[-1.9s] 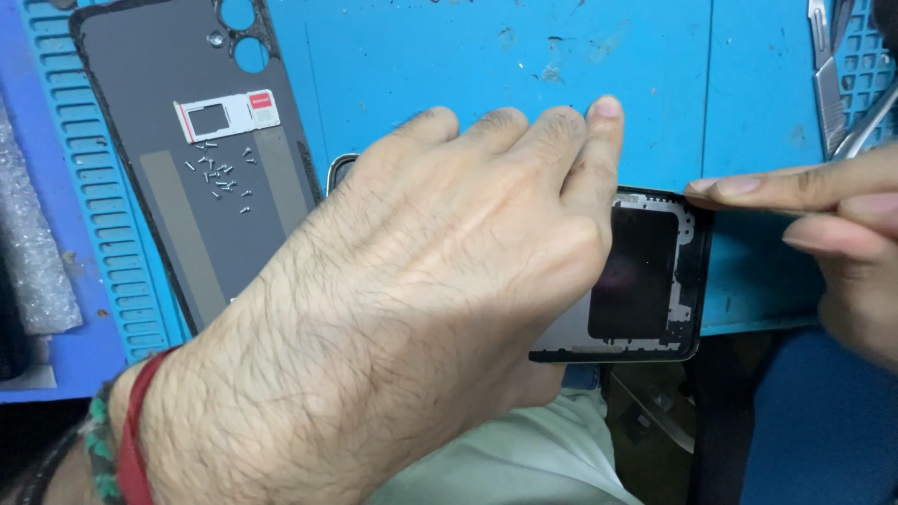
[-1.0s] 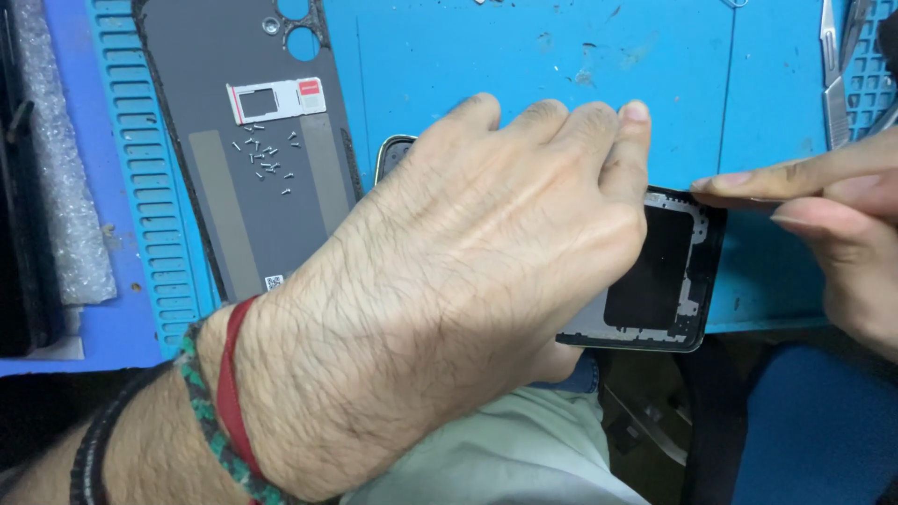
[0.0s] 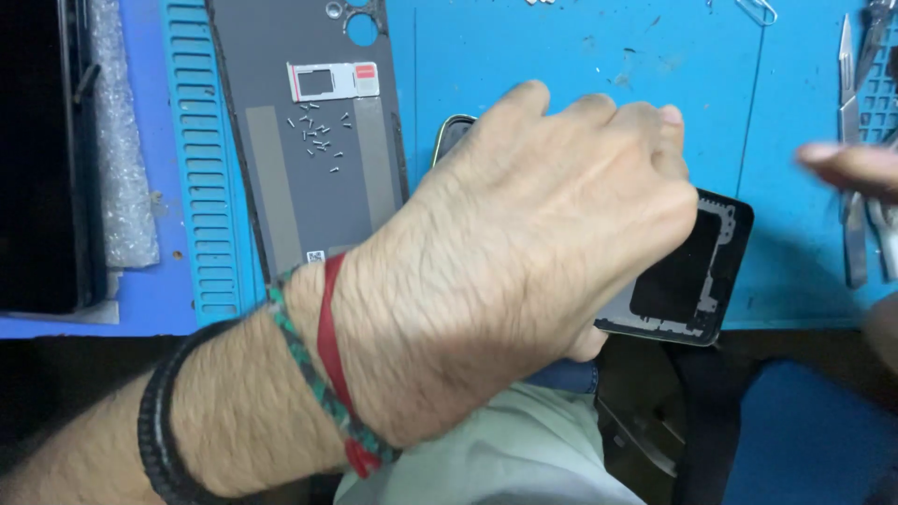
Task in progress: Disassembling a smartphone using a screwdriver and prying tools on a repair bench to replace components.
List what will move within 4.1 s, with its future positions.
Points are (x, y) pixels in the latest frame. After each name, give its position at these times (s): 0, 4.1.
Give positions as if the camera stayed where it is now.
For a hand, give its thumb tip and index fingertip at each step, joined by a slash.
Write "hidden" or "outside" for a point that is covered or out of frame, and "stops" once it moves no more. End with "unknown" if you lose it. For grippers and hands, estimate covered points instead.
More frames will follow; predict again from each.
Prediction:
light green smartphone body: (645, 264) (670, 166)
left hand: (581, 355)/(643, 149) (748, 100)/(747, 180)
right hand: (818, 216)/(750, 185) (883, 338)/outside

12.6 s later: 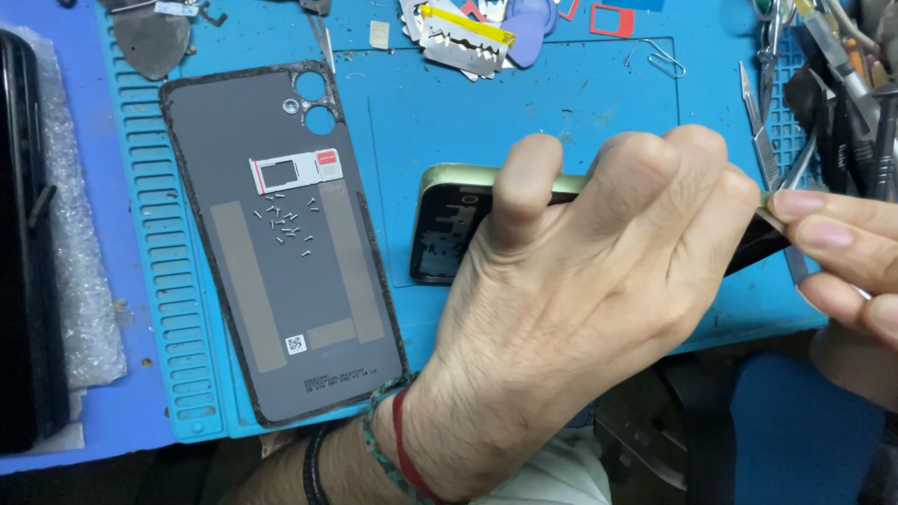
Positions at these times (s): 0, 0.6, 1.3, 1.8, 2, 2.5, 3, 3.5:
light green smartphone body: (589, 217) (588, 233) (586, 243) (601, 252) (611, 248) (636, 280) (617, 249) (603, 231)
double-ended metal pry tool: (793, 241) (882, 375) outside outside outside (706, 189) stops
purple plastic opening pick: (523, 41) (523, 41) (523, 41) (523, 41) (523, 41) (523, 41) (527, 13) hidden
left hand: (661, 168)/(673, 218) (652, 180)/(679, 239) (610, 247)/(574, 218) (615, 268)/(587, 212) (602, 263)/(581, 208) (691, 341)/(578, 272) (565, 278)/(587, 199) (581, 281)/(588, 168)
right hand: (848, 310)/(821, 227) (806, 315)/(800, 245) (792, 305)/(779, 250) (828, 352)/outside outside (782, 233)/(839, 211) (520, 54)/outside (735, 2)/outside

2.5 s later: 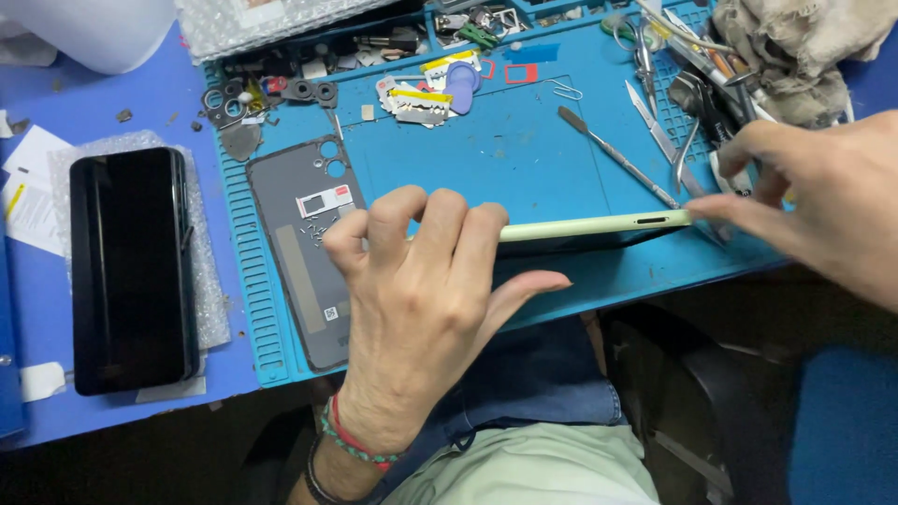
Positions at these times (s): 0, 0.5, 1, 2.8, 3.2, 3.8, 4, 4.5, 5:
light green smartphone body: (525, 237) (524, 225) (517, 216) (519, 221) (512, 211) (495, 208) (496, 216) (528, 200) (530, 196)
purple plastic opening pick: (459, 95) (459, 91) hidden (722, 262) (705, 234) (650, 212) (669, 214) (735, 194) (724, 189)
left hand: (577, 276)/(481, 235) (509, 256)/(480, 191) (523, 258)/(482, 174) (458, 197)/(484, 224) (438, 192)/(472, 224) (426, 190)/(470, 218) (437, 197)/(473, 231) (598, 244)/(527, 152) (576, 218)/(520, 196)
right hand: (689, 206)/(729, 182) (459, 115)/(455, 60) (599, 56)/(601, 30) (770, 326)/(745, 279) (754, 296)/(739, 249) (698, 251)/(680, 227) (721, 260)/(707, 230) (769, 220)/(772, 199) (750, 208)/(752, 189)

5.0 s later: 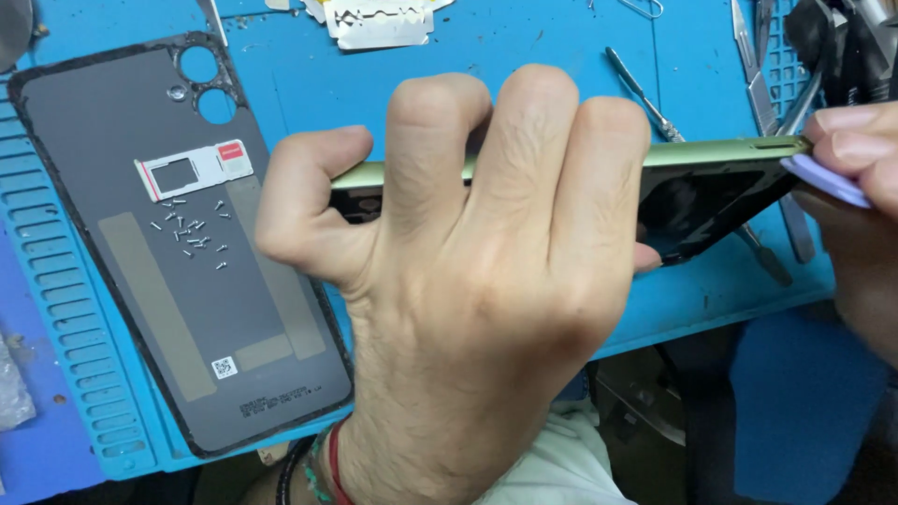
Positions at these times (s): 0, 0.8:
light green smartphone body: (575, 189) (649, 290)
purple plastic opening pick: (825, 180) (710, 124)
left hand: (641, 228)/(571, 199) (582, 235)/(613, 273)
right hand: (818, 197)/(844, 177) (726, 115)/(773, 73)

